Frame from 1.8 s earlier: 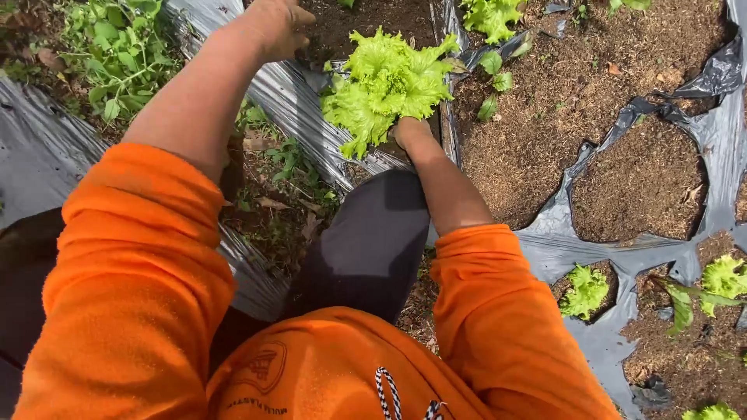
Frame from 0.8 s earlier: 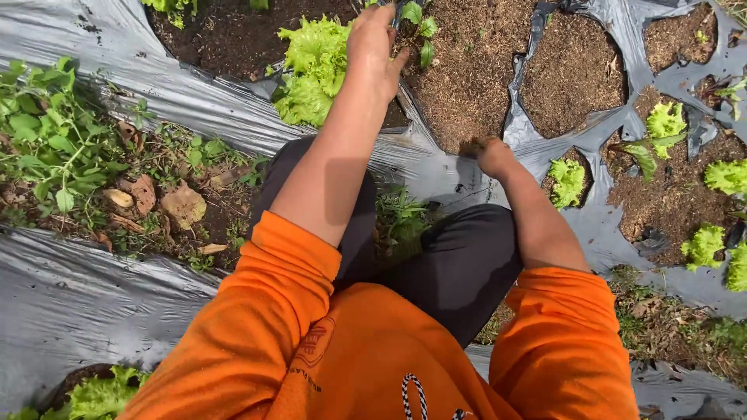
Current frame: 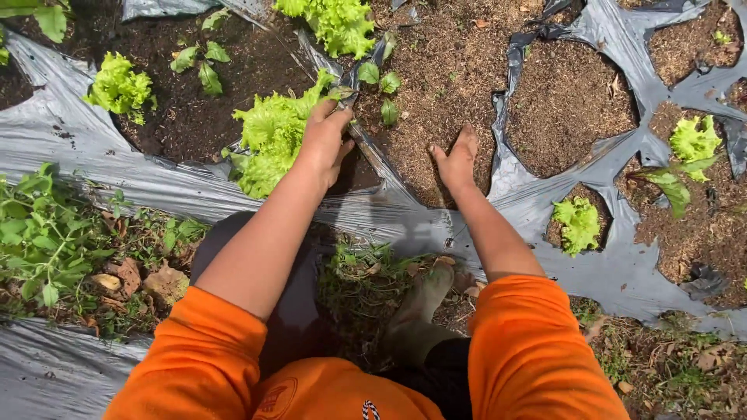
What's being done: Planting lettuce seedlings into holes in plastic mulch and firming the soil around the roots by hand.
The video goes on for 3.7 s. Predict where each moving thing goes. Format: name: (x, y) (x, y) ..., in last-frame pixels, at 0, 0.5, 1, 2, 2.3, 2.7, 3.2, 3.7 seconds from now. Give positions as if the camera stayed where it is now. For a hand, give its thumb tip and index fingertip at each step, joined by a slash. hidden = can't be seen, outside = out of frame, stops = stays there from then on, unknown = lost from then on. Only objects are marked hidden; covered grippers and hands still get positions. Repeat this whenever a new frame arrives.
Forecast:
left hand: (348, 107)/(330, 103) (351, 123)/(337, 117) (353, 121)/(342, 112) (434, 47)/(429, 36) (420, 9)/outside (414, 17)/(415, 20) (417, 10)/(418, 11) (418, 86)/(422, 68)
right hand: (434, 150)/(462, 126) (429, 94)/(428, 94) (428, 90)/(424, 83) (469, 28)/(463, 17) (449, 27)/(468, 1) (462, 25)/(464, 9) (469, 22)/(467, 4) (511, 41)/(507, 38)

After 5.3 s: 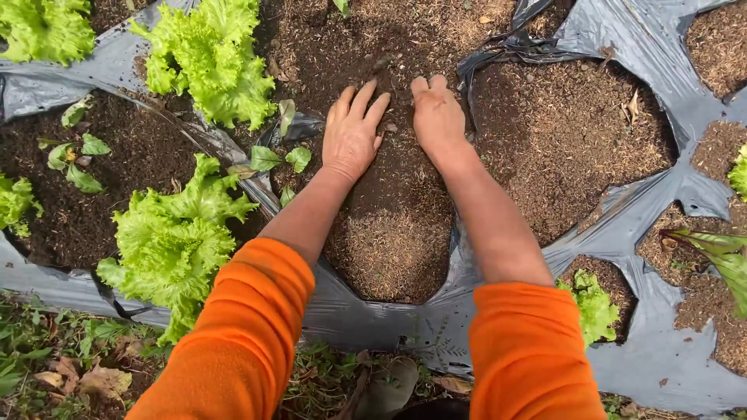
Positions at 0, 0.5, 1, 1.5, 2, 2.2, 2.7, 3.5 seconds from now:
torn dark plastic mulch strip: (257, 187) (257, 187) (257, 187) (257, 187) (257, 187) (257, 187) (208, 280) (256, 363)
left hand: (375, 140)/(383, 95) (384, 111)/(383, 77) (382, 195)/(383, 186) (374, 188)/(369, 172) (371, 164)/(366, 162) (385, 201)/(373, 198) (268, 396)/(254, 386) (211, 360)/(204, 352)
right hand: (431, 98)/(421, 92) (430, 33)/(418, 11) (395, 155)/(393, 149) (377, 76)/(372, 69) (381, 150)/(381, 151) (396, 195)/(390, 182) (303, 338)/(287, 318) (246, 152)/(235, 134)

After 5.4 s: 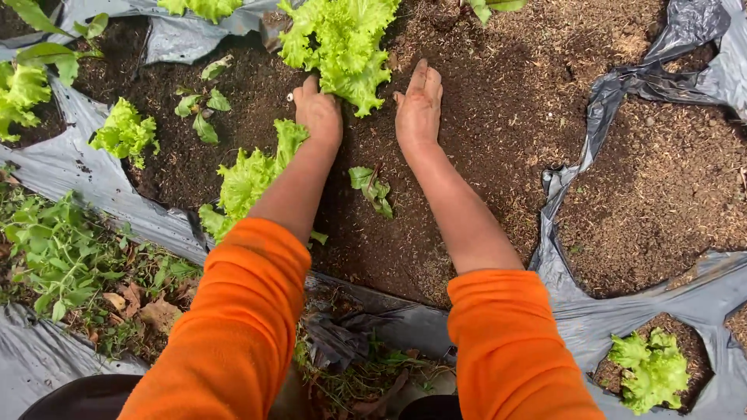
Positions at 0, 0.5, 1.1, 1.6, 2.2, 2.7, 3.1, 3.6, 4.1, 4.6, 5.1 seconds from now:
crumpled silver plastic mulch flap: (551, 222) (551, 222) (551, 222) (551, 222) (551, 222) (551, 222) (551, 222) (551, 222) (551, 222) (536, 247) (601, 264)
left hand: (328, 107)/(312, 80) (330, 80)/(322, 78) (313, 81)/(307, 79) (329, 98)/(333, 98) (365, 114)/(369, 105) (355, 123)/(368, 112) (345, 205)/(358, 169) (396, 303)/(405, 272) (397, 302)/(399, 266) (396, 308)/(407, 280) (409, 311)/(419, 291)
right hand: (397, 93)/(426, 59) (368, 36)/(375, 18) (381, 54)/(375, 61) (365, 117)/(356, 97) (403, 80)/(407, 70) (380, 117)/(396, 94) (407, 99)/(400, 79) (426, 158)/(416, 130) (536, 200)/(567, 177) (500, 295)/(500, 267) (488, 297)/(492, 272)

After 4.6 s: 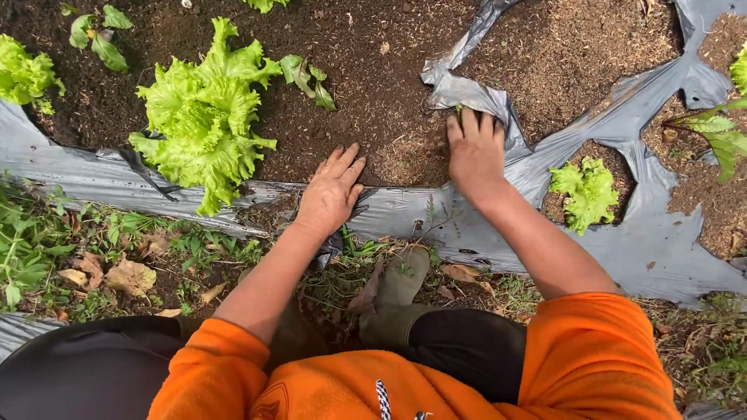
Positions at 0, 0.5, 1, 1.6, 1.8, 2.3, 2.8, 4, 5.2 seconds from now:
crumpled silver plastic mulch flap: (473, 96) (524, 76) (524, 76) (494, 58) (456, 105) (445, 115) stops
left hand: (361, 190)/(365, 162) (373, 191)/(378, 169) (405, 165)/(398, 174) (418, 157)/(422, 156) (384, 170)/(386, 151) (342, 157)/(340, 154) (338, 160)/(337, 155) (284, 62)/(314, 40) (105, 185)/(101, 185)
right hand: (451, 152)/(446, 131) (442, 162)/(441, 138) (489, 111)/(487, 110) (477, 86)/(478, 81) (432, 144)/(433, 150) (388, 173)/(383, 163) (354, 154)/(350, 143) (340, 109)/(333, 105) (205, 228)/(180, 215)

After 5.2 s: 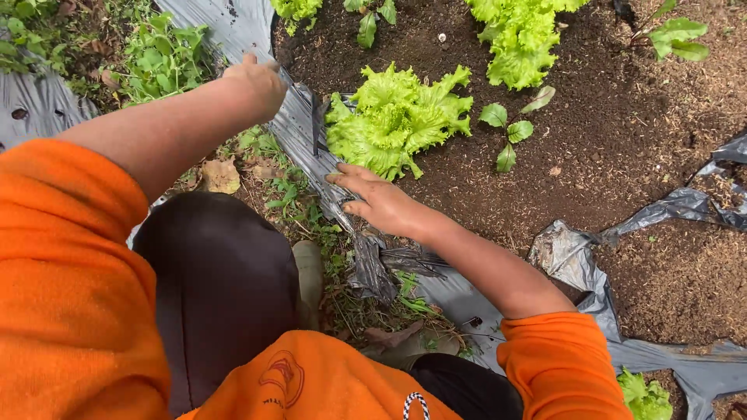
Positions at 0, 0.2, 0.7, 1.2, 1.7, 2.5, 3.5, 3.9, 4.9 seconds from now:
left hand: (290, 109)/(287, 107) (319, 83)/(321, 62) (336, 98)/(350, 94) (346, 91)/(353, 65) (395, 113)/(422, 79) (484, 212)/(500, 205) (489, 240)/(512, 240) (497, 242)/(513, 244) (646, 341)/(647, 340)
right hand: (351, 202)/(339, 178) (411, 175)/(398, 169) (396, 202)/(382, 186) (513, 176)/(534, 155) (526, 189)/(555, 163) (639, 280)/(647, 268) outside/(712, 403) outside/(657, 415) (676, 346)/(687, 334)

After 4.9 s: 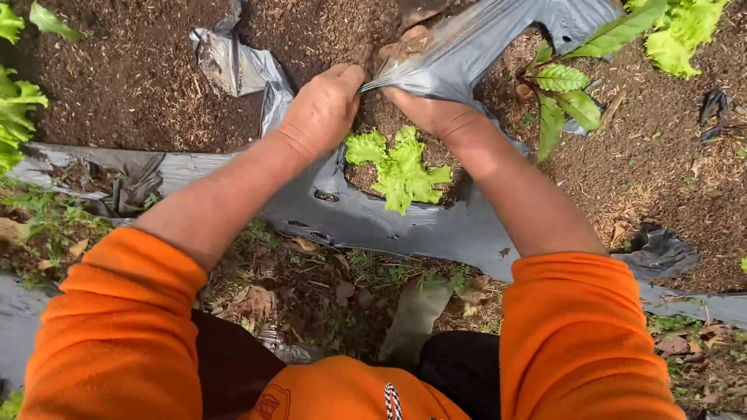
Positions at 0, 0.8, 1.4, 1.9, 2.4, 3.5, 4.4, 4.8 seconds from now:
small lettuce seedling: (399, 167) (399, 167) (399, 167) (399, 167) (399, 167) (395, 149) (387, 152) (390, 156)
left hand: (353, 95)/(352, 94) (282, 218)/(282, 203) (378, 97)/(406, 91) (350, 120)/(372, 110) (367, 201)/(353, 162) (381, 165)/(375, 167) (351, 147)/(358, 149) (346, 160)/(351, 139)
right hand: (382, 76)/(384, 51) (378, 128)/(377, 107) (395, 109)/(386, 86) (433, 163)/(405, 130) (458, 165)/(444, 138) (416, 189)/(424, 183) (420, 190)/(408, 188) (437, 172)/(424, 173)

